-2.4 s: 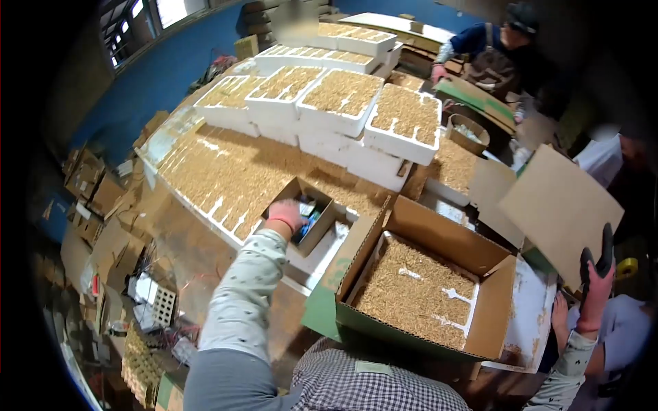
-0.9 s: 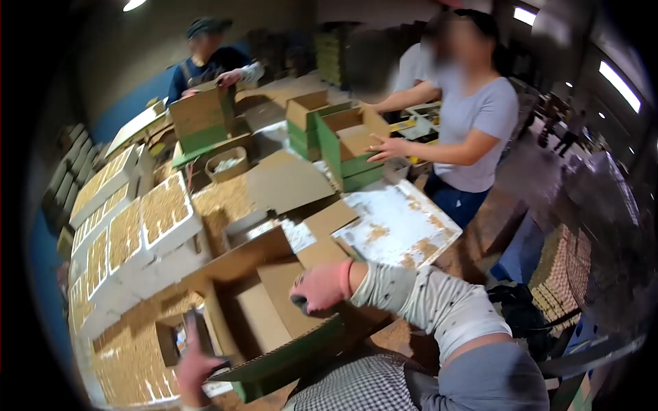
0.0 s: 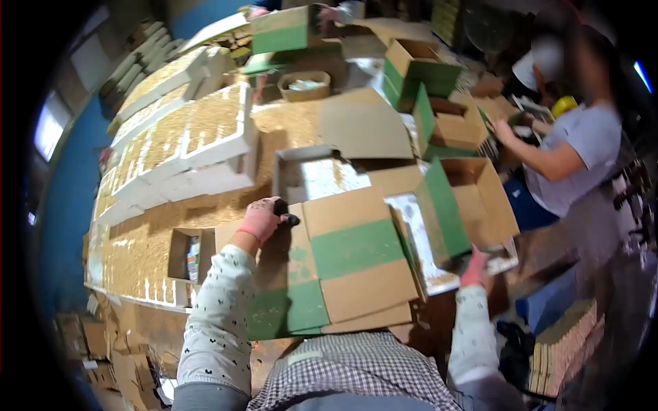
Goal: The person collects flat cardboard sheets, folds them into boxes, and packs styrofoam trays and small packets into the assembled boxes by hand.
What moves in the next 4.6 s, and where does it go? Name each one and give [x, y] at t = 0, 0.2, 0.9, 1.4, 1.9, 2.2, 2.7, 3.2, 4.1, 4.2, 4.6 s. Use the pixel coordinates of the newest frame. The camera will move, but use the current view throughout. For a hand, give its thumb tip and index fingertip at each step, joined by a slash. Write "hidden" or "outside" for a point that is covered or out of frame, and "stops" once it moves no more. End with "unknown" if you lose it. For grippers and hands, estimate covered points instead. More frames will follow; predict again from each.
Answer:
green and brown cardboard box: [319, 262] [307, 253] [287, 248] [306, 260] [233, 268] [249, 264] [258, 272] [255, 260] [280, 249] stops
filled styrofoam tray: [216, 123] [216, 123] [216, 123] [216, 123] [216, 123] [214, 125] [222, 166] [267, 257] [281, 255] [281, 255] hidden
plain cardboard sheet: hidden hidden hidden hidden hidden hidden hidden [346, 134] [319, 114] [327, 100] [256, 236]
small colorful packet: hidden hidden hidden hidden hidden hidden hidden hidden [187, 262] [174, 256] hidden
left hand: [285, 215]/[279, 203] [260, 214]/[252, 176] [198, 249]/[194, 212] [247, 204]/[230, 186] [177, 291]/[162, 261] [179, 293]/[174, 256] [186, 250]/[188, 231] [184, 269]/[182, 235] [186, 267]/[176, 258] [177, 259]/[165, 250] [181, 284]/[175, 251]
right hand: [481, 240]/[490, 239] [440, 222]/[471, 173] [330, 308]/[286, 239] [332, 228]/[326, 203] [249, 302]/[240, 277] [226, 123]/[238, 123] [269, 147]/[256, 139] [278, 214]/[262, 196] [363, 106]/[357, 84] [380, 95]/[377, 71] [293, 231]/[289, 197]

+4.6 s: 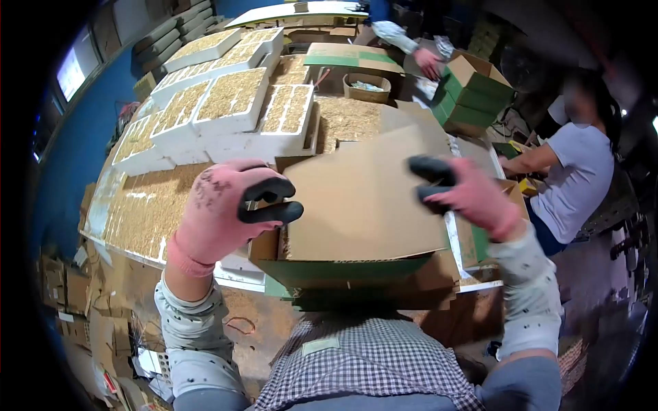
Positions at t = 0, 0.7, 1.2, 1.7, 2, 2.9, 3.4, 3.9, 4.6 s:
green and brown cardboard box: [350, 262] [359, 234] [482, 256] [501, 217] [514, 203] stops
green and brown cardboard box: hidden hidden [424, 238] [424, 238] [408, 210] [395, 227] [383, 252] [356, 197] [355, 217]
filled styrofoam tray: [231, 100] [231, 100] [231, 100] [231, 100] [231, 100] [231, 100] [231, 100] [231, 99] [337, 136]
plain cardboard sheet: [360, 200] [340, 229] [340, 229] [340, 229] hidden hidden hidden hidden hidden
left hand: [295, 227]/[300, 189] [277, 244]/[277, 223] [468, 209]/[466, 191] [460, 174]/[460, 168] [358, 174]/[351, 161] [362, 195]/[339, 188] [331, 184]/[304, 175] [242, 115]/[226, 132] [249, 165]/[262, 157]
right hand: [426, 195]/[420, 168] [401, 225]/[423, 209] [511, 304]/[509, 292] [514, 243]/[528, 247] [530, 202]/[553, 183] [423, 254]/[400, 210] [433, 203]/[426, 194] [411, 238]/[404, 220] [432, 146]/[416, 136]

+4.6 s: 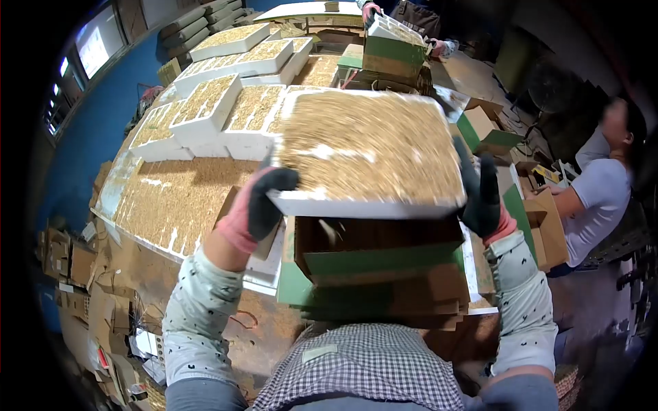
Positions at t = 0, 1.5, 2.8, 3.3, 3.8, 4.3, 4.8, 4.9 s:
green and brown cardboard box: [375, 247] [375, 247] [465, 248] [527, 229] [538, 211] stops
green and brown cardboard box: hidden hidden [384, 242] [384, 242] [415, 248] [432, 268] [409, 253] [408, 259]
filled styrofoam tray: [365, 152] [404, 206] hidden hidden hidden hidden hidden hidden
plain cardboard sheet: hidden [440, 129] [474, 253] [474, 253] hidden hidden hidden hidden
left hand: [271, 175]/[285, 168] [310, 203]/[316, 150] [444, 237]/[439, 210] [501, 206]/[503, 192] [372, 208]/[360, 183] [399, 336]/[426, 319] [383, 202]/[357, 195] [392, 195]/[370, 187]
right hand: [464, 176]/[446, 161] [455, 142]/[458, 134] [518, 289]/[526, 267] [548, 273]/[551, 267] [556, 295]/[554, 287] [482, 202]/[487, 167] [427, 275]/[414, 220] [446, 250]/[426, 209]

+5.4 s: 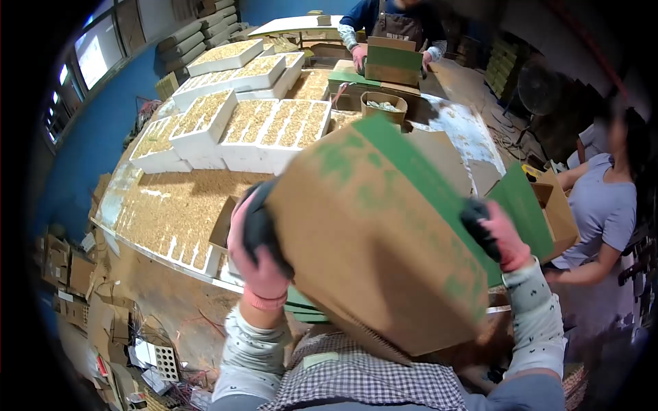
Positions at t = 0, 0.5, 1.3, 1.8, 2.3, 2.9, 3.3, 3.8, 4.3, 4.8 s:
green and brown cardboard box: [375, 236] [385, 224] [367, 226] [367, 226] [367, 226] [367, 226] [376, 229] [396, 253] [552, 263] [538, 184]
filled styrofoam tray: [295, 126] [296, 128] [410, 184] [365, 224] [364, 239] hidden hidden hidden hidden hidden
plain cardboard sheet: hidden [439, 164] [439, 164] [439, 164] [444, 160] [388, 197] [379, 218] hidden hidden hidden
small colorful packet: hidden hidden hidden [246, 226] [246, 198] hidden hidden hidden hidden hidden
left hand: [271, 219]/[275, 201] [304, 140]/[279, 171] [327, 194]/[330, 169] [247, 234]/[232, 224] [246, 198]/[234, 188] [370, 212]/[385, 176] [306, 243]/[297, 186] [363, 262]/[353, 216] [509, 151]/[506, 152] [489, 170]/[486, 162]
right hand: [469, 220]/[465, 199] [423, 265]/[422, 249] [480, 213]/[475, 199] [408, 244]/[417, 224] [428, 190]/[454, 172] [431, 212]/[418, 189] [430, 221]/[428, 216] [435, 286]/[450, 264] [525, 303]/[516, 305] [540, 232]/[542, 233]

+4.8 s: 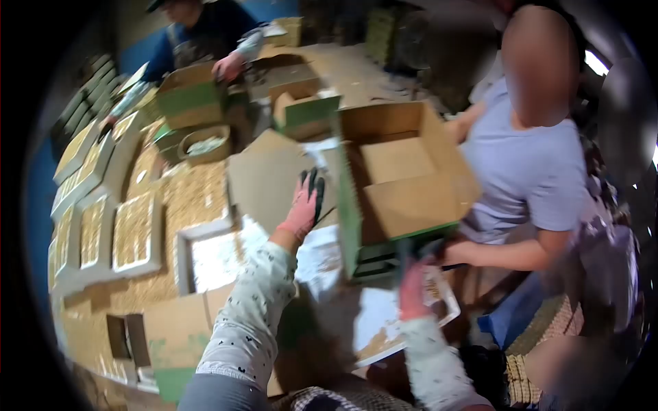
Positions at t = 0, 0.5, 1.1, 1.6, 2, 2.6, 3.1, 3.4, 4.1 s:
green and brown cardboard box: [401, 180] [382, 183] [382, 183] hidden hidden hidden hidden hidden hidden
green and brown cardboard box: [190, 339] [188, 388] [127, 371] [150, 375] hidden hidden [127, 394] hidden [104, 349]
stack of flattened cardboard boxes: [288, 344] [237, 380] [183, 373] [197, 372] outside stops
left hand: [315, 190]/[311, 177] [216, 309]/[208, 318] [121, 338]/[110, 321] [167, 323]/[157, 303] [119, 350]/[97, 323] [97, 353]/[93, 331] [112, 310]/[95, 289] [81, 363]/[71, 334] [109, 371]/[99, 347]
right hand: [421, 255]/[430, 246] [312, 363]/[312, 349] [287, 352]/[281, 341] [284, 364]/[292, 350] [152, 353]/[144, 319] outside/[113, 371] [147, 322]/[140, 287] [154, 341]/[169, 315] [139, 248]/[160, 236]

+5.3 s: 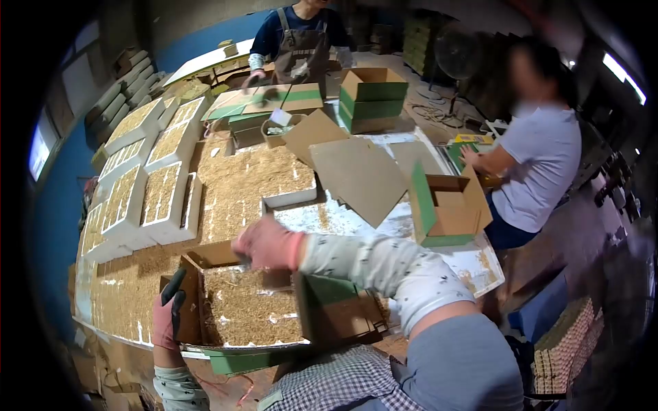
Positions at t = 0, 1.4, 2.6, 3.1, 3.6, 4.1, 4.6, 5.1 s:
green and brown cardboard box: [247, 303] [226, 354] [432, 255] [387, 307] [387, 307] [387, 307] hidden hidden
green and brown cardboard box: [334, 303] [334, 303] [289, 299] [256, 332] [206, 312] [259, 330] [286, 326] [201, 299]
plain cardboard sheet: [360, 177] [213, 316] hidden hidden hidden hidden hidden hidden
left hand: [182, 293]/[182, 273] [192, 325]/[188, 304] [262, 268]/[256, 242] [230, 339]/[218, 316] [202, 298]/[183, 269] [167, 288]/[160, 263] [214, 257]/[204, 235] [142, 341]/[143, 321]
right hand: [261, 247]/[258, 239] [278, 327]/[271, 294] [438, 290]/[441, 276] [279, 268]/[290, 226] [227, 287]/[246, 243] [251, 317]/[221, 268] [273, 249]/[281, 212] [264, 325]/[258, 293]

